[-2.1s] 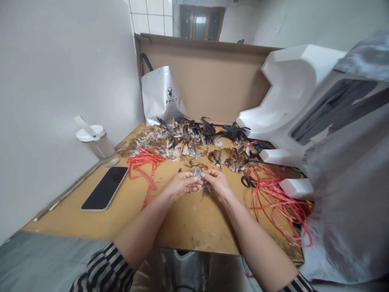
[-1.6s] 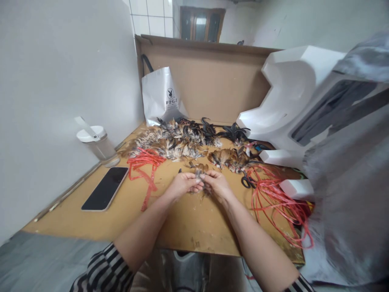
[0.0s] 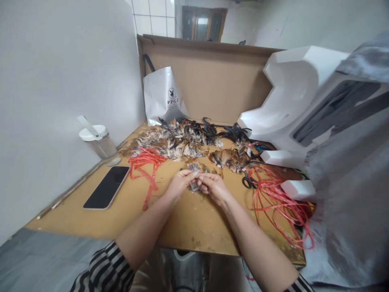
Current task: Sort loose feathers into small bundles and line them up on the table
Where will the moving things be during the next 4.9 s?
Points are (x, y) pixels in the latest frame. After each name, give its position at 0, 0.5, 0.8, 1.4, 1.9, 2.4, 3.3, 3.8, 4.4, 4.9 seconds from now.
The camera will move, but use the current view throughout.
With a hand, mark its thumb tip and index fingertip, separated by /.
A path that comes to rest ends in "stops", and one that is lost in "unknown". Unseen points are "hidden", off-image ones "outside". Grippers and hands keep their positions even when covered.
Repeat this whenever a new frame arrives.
small bundle of gray-brown feathers: (194, 172) (185, 165) (183, 163) (177, 161) (181, 162) (191, 168) (190, 167) (193, 169) stops
left hand: (199, 173)/(200, 174) (188, 166)/(189, 165) (184, 165)/(185, 163) (179, 162)/(180, 160) (185, 165)/(186, 164) (194, 171)/(195, 172) (193, 170)/(194, 171) (195, 174)/(197, 175) (195, 173)/(196, 173) (197, 175)/(199, 175)
right hand: (200, 177)/(198, 181) (210, 171)/(209, 170) (212, 171)/(211, 172) (198, 163)/(197, 162) (198, 163)/(199, 164) (197, 172)/(197, 172) (199, 172)/(200, 172) stops

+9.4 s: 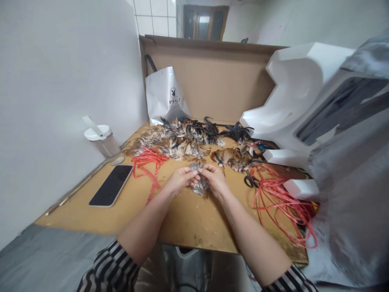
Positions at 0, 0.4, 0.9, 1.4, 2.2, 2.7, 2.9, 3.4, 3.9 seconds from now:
left hand: (198, 172)/(199, 176) (199, 171)/(198, 176) (194, 170)/(194, 171) (194, 169)/(194, 170) (196, 172)/(198, 173) (195, 170)/(195, 170) (194, 167)/(194, 169) (196, 169)/(196, 171) (197, 171)/(197, 173)
right hand: (200, 169)/(202, 171) (205, 167)/(206, 163) (204, 167)/(205, 166) (200, 169)/(200, 165) (202, 167)/(205, 172) (199, 169)/(200, 168) stops

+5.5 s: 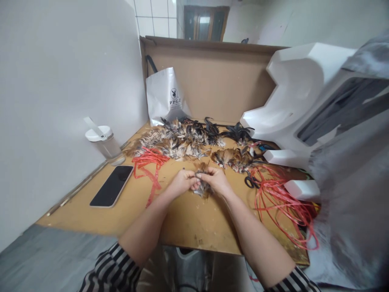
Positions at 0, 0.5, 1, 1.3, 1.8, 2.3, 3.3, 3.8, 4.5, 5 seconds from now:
small bundle of gray-brown feathers: (200, 170) (202, 170) (198, 168) (191, 165) (193, 166) (190, 163) (191, 165) (191, 163) (191, 164) (196, 167)
left hand: (200, 181)/(200, 184) (202, 181)/(203, 182) (200, 176)/(200, 178) (194, 170)/(195, 169) (196, 172)/(197, 172) (193, 169)/(194, 168) (192, 170)/(195, 169) (194, 169)/(195, 171) (195, 169)/(196, 170) (197, 173)/(199, 173)
right hand: (199, 176)/(199, 176) (200, 175)/(201, 177) (201, 172)/(201, 171) (197, 175)/(198, 172) (198, 174)/(202, 176) (199, 192)/(195, 191) (204, 173)/(201, 171) (205, 169)/(203, 170) (202, 169)/(202, 171) (200, 170)/(199, 171)

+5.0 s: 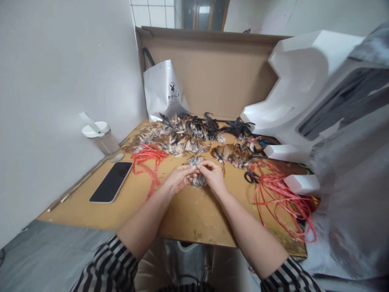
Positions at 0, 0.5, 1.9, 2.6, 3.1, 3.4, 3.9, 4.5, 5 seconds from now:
small bundle of gray-brown feathers: (195, 162) (196, 164) (187, 157) (193, 160) (196, 163) stops
left hand: (196, 169)/(198, 168) (198, 169)/(199, 173) (190, 161)/(190, 164) (195, 166)/(197, 168) (198, 168)/(200, 170) (197, 167)/(199, 169) (198, 167)/(199, 170) stops
right hand: (199, 166)/(199, 167) (200, 166)/(200, 167) (215, 182)/(215, 184) (210, 166)/(211, 167) (202, 166)/(203, 166) stops

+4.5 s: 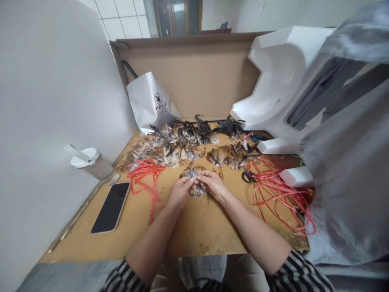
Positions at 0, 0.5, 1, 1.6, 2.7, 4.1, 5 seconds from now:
right hand: (198, 177)/(198, 178) (197, 177)/(199, 179) (198, 177)/(199, 179) (210, 174)/(209, 174) (211, 173)/(212, 173) (198, 178)/(200, 178) (200, 176)/(201, 175)

